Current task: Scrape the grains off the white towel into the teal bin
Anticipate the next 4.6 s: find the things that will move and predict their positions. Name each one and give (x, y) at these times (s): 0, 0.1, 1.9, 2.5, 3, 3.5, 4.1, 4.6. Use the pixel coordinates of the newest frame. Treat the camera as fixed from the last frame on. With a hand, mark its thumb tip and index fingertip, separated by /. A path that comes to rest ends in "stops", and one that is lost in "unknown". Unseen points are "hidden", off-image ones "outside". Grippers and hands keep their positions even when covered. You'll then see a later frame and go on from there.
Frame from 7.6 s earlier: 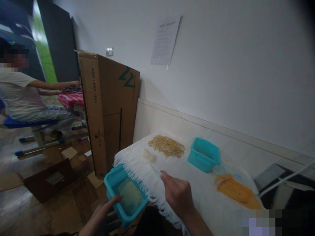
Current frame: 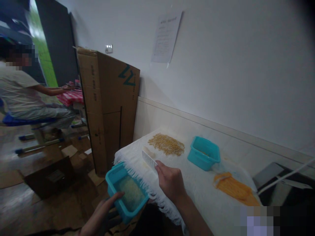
white slotted plastic scraper: (150, 159) (151, 159) (149, 171) (141, 175) (146, 160) (135, 171) (152, 157) (149, 156)
right hand: (159, 167)/(154, 162) (159, 166)/(154, 161) (160, 184)/(154, 176) (155, 189)/(147, 179) (155, 167)/(150, 161) (148, 181)/(141, 173) (163, 164)/(158, 160) (158, 164)/(153, 159)

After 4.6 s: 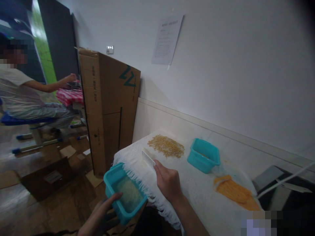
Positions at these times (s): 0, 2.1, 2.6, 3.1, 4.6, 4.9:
white slotted plastic scraper: (149, 158) (150, 158) (151, 158) (148, 156) (143, 170) (141, 171)
right hand: (158, 166)/(153, 161) (161, 169)/(155, 163) (161, 167)/(156, 162) (155, 164)/(151, 159) (153, 185)/(146, 175) (152, 187)/(144, 176)

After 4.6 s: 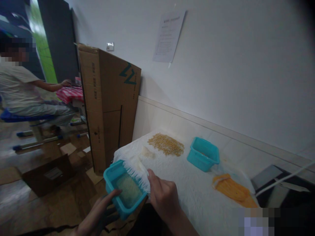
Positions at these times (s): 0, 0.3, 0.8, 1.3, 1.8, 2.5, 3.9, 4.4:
white slotted plastic scraper: (143, 167) (141, 168) (147, 158) (141, 161) (134, 162) (143, 151) (144, 160) (153, 157)
right hand: (153, 182)/(146, 172) (152, 184)/(144, 173) (155, 167)/(151, 162) (149, 169)/(145, 164) (143, 172)/(138, 164) (149, 158)/(146, 153) (154, 170)/(148, 164) (163, 169)/(158, 162)

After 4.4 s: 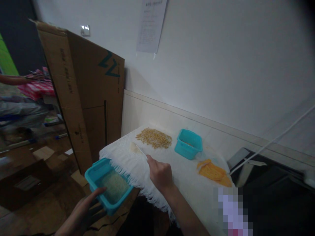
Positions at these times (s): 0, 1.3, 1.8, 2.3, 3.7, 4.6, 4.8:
white slotted plastic scraper: (140, 152) (129, 165) (123, 166) (125, 165) (122, 157) (111, 172) (142, 148)
right hand: (150, 163)/(146, 156) (137, 179)/(130, 172) (131, 183)/(124, 174) (132, 181)/(126, 172) (134, 164)/(128, 158) (130, 180)/(121, 174) (150, 156)/(146, 152)

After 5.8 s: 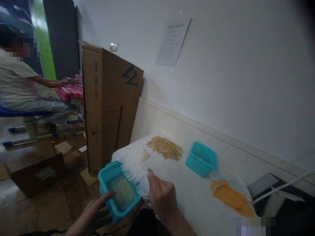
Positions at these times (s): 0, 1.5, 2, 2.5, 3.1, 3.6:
white slotted plastic scraper: (144, 168) (140, 159) (132, 169) (141, 166) (146, 160) (142, 156)
left hand: (113, 196)/(111, 195) (114, 189)/(113, 193) stops
right hand: (153, 180)/(147, 171) (148, 168)/(144, 162) (144, 181)/(137, 173) (151, 175)/(145, 168) (155, 166)/(150, 161) (150, 164)/(146, 158)

